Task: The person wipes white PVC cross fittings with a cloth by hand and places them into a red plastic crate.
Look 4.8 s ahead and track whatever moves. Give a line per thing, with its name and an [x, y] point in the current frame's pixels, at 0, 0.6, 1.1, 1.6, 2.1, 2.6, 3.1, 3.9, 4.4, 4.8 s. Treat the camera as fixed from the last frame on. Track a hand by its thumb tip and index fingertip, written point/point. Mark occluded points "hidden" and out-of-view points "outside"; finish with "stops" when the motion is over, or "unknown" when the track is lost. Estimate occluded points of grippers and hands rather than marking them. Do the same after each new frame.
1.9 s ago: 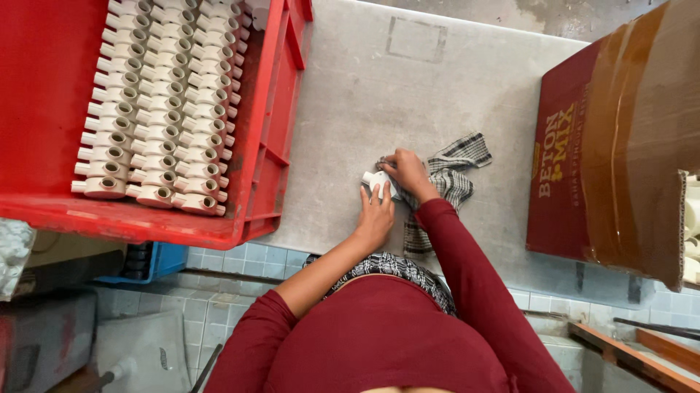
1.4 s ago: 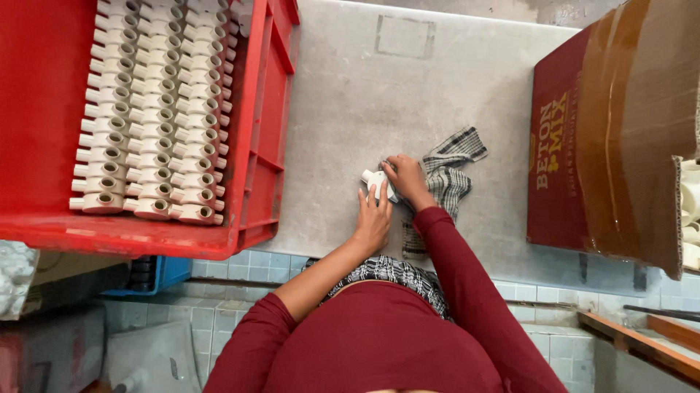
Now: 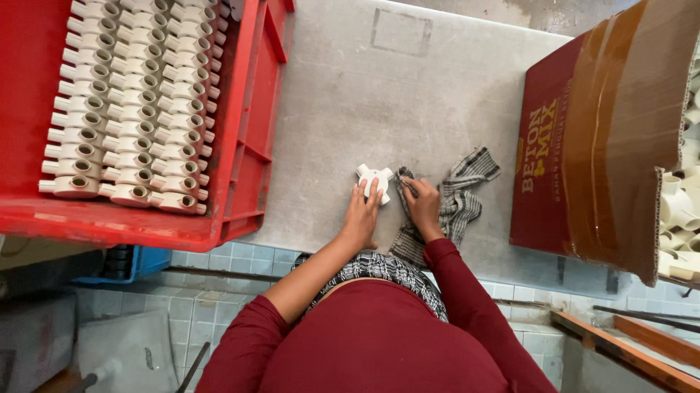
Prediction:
white PVC cross fitting: [374, 182] [373, 183] [367, 185] [364, 183] [362, 183] [360, 183] [365, 183] stops
black and white checked cloth: [451, 204] [443, 198] [430, 189] [429, 185] [427, 187] [423, 187] [431, 189] [426, 190] [430, 196] [430, 195]
left hand: [377, 248]/[381, 191] [382, 249]/[383, 193] [382, 246]/[380, 192] [372, 213]/[370, 192] [377, 242]/[372, 193] [380, 236]/[374, 200] [377, 222]/[372, 194] [373, 222]/[376, 190] [373, 234]/[377, 192] [374, 221]/[377, 190]
right hand: [405, 184]/[400, 178] [387, 171]/[385, 165] [361, 175]/[360, 170] [373, 161]/[377, 157] [370, 159]/[372, 153] [359, 169]/[352, 166] [380, 161]/[378, 159] [374, 172]/[366, 162] [380, 176]/[377, 172] [379, 159]/[381, 154]

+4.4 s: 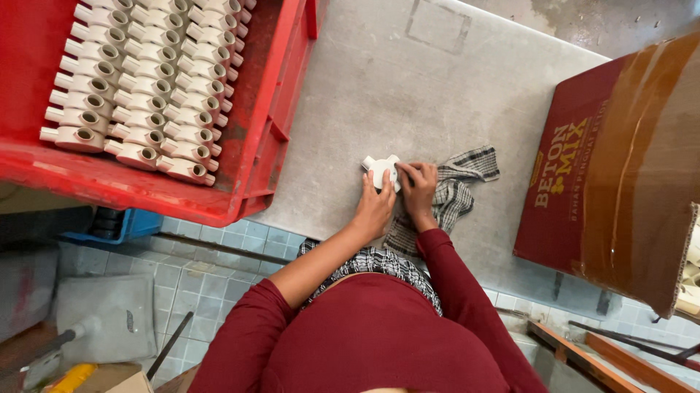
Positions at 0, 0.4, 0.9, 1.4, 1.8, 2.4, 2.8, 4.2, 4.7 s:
black and white checked cloth: [450, 196] [449, 195] [441, 187] [437, 184] [450, 196] [445, 192] [439, 186] [469, 204] [469, 204]
left hand: [383, 226]/[393, 184] [386, 213]/[393, 183] [388, 204]/[392, 185] [392, 199]/[393, 183] [390, 208]/[392, 183] [372, 196]/[372, 154] [373, 193]/[371, 156] [381, 181]/[363, 160] [383, 139]/[376, 146]
right hand: [399, 169]/[398, 164] [401, 152]/[404, 147] [377, 159]/[378, 156] [376, 152]/[377, 149] [405, 176]/[405, 174] [391, 182]/[388, 176] [378, 161]/[375, 157] [444, 174]/[453, 162] [390, 161]/[397, 151]

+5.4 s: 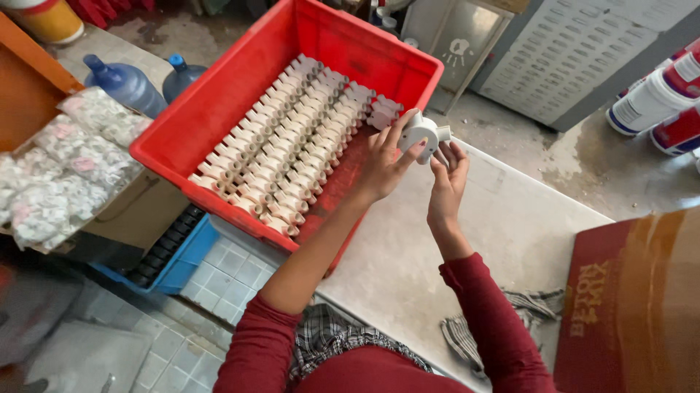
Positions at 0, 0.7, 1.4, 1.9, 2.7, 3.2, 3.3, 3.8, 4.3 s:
white PVC cross fitting: [422, 138] [378, 98] [379, 117] [379, 123] [380, 107] hidden hidden hidden hidden
left hand: [425, 144]/[414, 111] [376, 76]/[376, 83] [360, 82]/[365, 105] [363, 92]/[370, 112] [364, 62]/[366, 67] [412, 76]/[414, 75] [434, 92]/[437, 92] [670, 237]/[668, 239] outside
right hand: [434, 160]/[452, 144] [397, 101]/[398, 102] [402, 124]/[403, 137] [398, 128]/[398, 140] [387, 124]/[404, 140] [395, 93]/[401, 80] [428, 103]/[433, 89] [594, 290]/[605, 280] outside

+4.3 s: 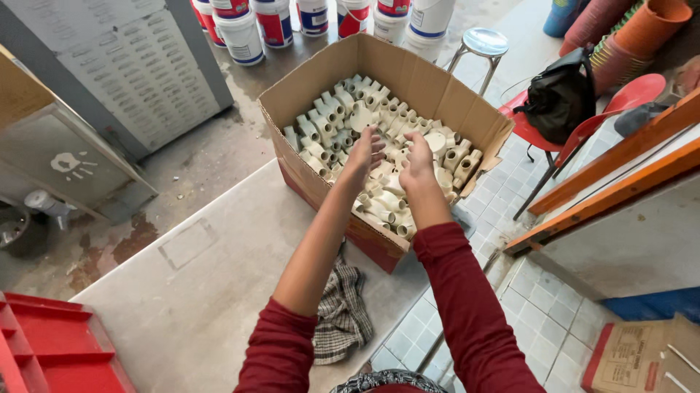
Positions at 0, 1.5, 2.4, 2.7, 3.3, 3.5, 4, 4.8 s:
black and white checked cloth: [340, 311] [340, 311] [340, 311] [340, 311] [325, 285] [297, 294] [286, 299] [276, 301]
white PVC cross fitting: hidden [327, 129] [217, 313] [241, 332] [252, 329] [255, 322] [255, 328] [257, 330]
left hand: [376, 125]/[380, 138] [282, 124]/[294, 110] [227, 345]/[212, 329] [260, 350]/[238, 345] [261, 343]/[225, 330] [267, 338]/[236, 320] [269, 340]/[242, 322] [268, 341]/[241, 323]
right hand: [405, 130]/[412, 137] [335, 148]/[350, 120] [255, 325]/[235, 306] [271, 334]/[251, 330] [292, 296]/[283, 291] [263, 313]/[252, 308] [258, 327]/[246, 324] [264, 350]/[242, 335]

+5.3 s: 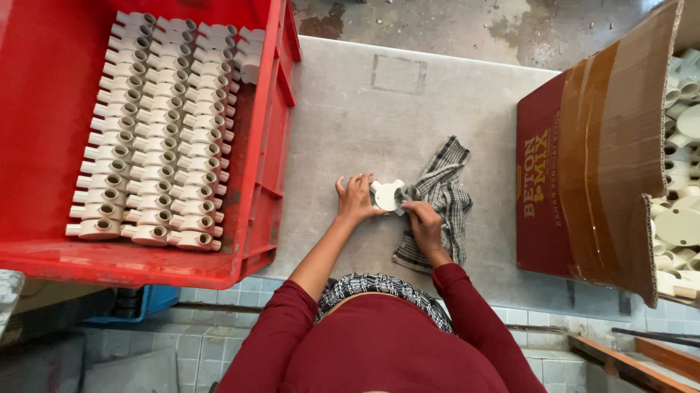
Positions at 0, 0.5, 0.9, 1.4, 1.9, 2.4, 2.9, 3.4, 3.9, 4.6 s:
black and white checked cloth: [442, 202] [429, 204] [425, 202] [425, 204] [432, 211] [440, 221] [421, 204] [447, 216] [444, 210] [431, 209]
left hand: [384, 212]/[372, 176] [383, 215]/[371, 180] [383, 215]/[369, 183] [384, 217]/[373, 187] [388, 218]/[376, 187] [385, 219]/[375, 187] [376, 217]/[378, 192] [384, 224]/[375, 190] [386, 223]/[373, 195] [389, 227]/[387, 187]
right hand: [409, 207]/[401, 204] [384, 200]/[380, 181] [384, 194]/[374, 186] [383, 193]/[381, 186] [406, 210]/[400, 192] [422, 202]/[424, 198] [374, 217]/[375, 213] [429, 220]/[419, 212] [410, 206]/[402, 192] [395, 220]/[388, 212]

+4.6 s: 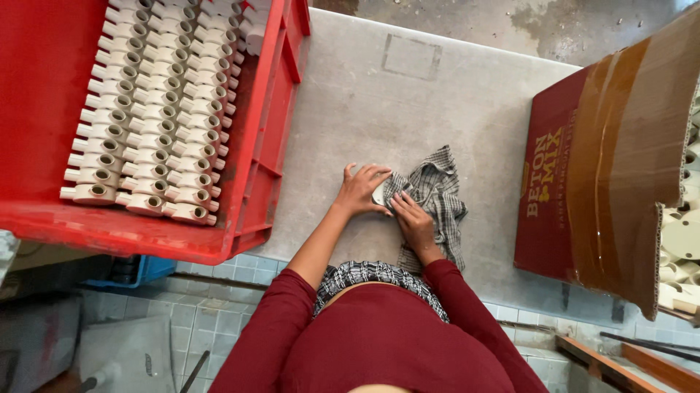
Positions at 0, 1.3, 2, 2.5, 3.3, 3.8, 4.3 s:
black and white checked cloth: [433, 201] [435, 209] [424, 194] [438, 198] [430, 187] [450, 206] [413, 193]
left hand: [389, 216]/[390, 175] [385, 203]/[380, 176] [370, 204]/[375, 174] [372, 202]/[375, 173] [371, 203]/[372, 174] [364, 211]/[365, 161] [364, 207]/[370, 171]
right hand: [395, 209]/[389, 200] [409, 195]/[409, 189] [380, 196]/[371, 184] [402, 196]/[398, 188] [385, 179]/[379, 164] [410, 192]/[420, 194] [368, 216]/[372, 215]

